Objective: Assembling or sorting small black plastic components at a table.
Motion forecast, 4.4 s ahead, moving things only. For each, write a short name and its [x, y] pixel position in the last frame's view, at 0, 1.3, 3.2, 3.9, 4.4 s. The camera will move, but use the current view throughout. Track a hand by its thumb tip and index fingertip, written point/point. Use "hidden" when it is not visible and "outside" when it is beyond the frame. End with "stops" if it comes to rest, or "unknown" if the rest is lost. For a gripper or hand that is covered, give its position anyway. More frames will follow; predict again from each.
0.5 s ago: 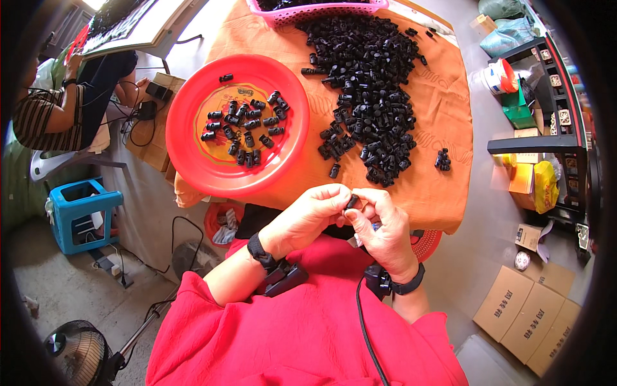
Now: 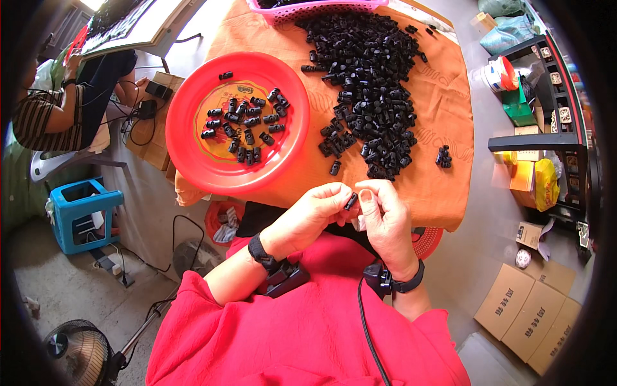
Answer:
small black plastic component: [335, 168] [335, 168] hidden [353, 189] [364, 184]
small silver blade tool: [360, 223] [352, 208] [378, 210] [382, 208] [376, 219]
left hand: [349, 191]/[352, 201] [348, 188]/[351, 202] [341, 171]/[348, 175] [354, 182]/[350, 187] [354, 179]/[367, 176]
right hand: [362, 193]/[361, 191] [366, 189]/[366, 184] [382, 181]/[380, 186] [386, 181]/[385, 185] [379, 188]/[378, 186]

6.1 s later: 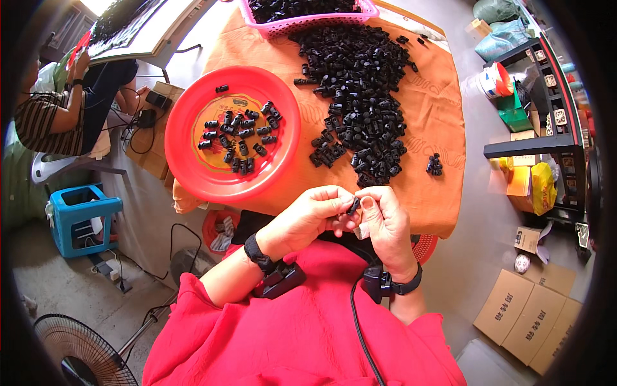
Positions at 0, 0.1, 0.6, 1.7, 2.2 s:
small silver blade tool: [362, 231] [358, 239] [354, 241] [351, 216] [348, 211]
right hand: [362, 202]/[359, 198] [355, 211]/[359, 197] [348, 215]/[357, 188] [363, 189]/[364, 178] [364, 187]/[365, 175]

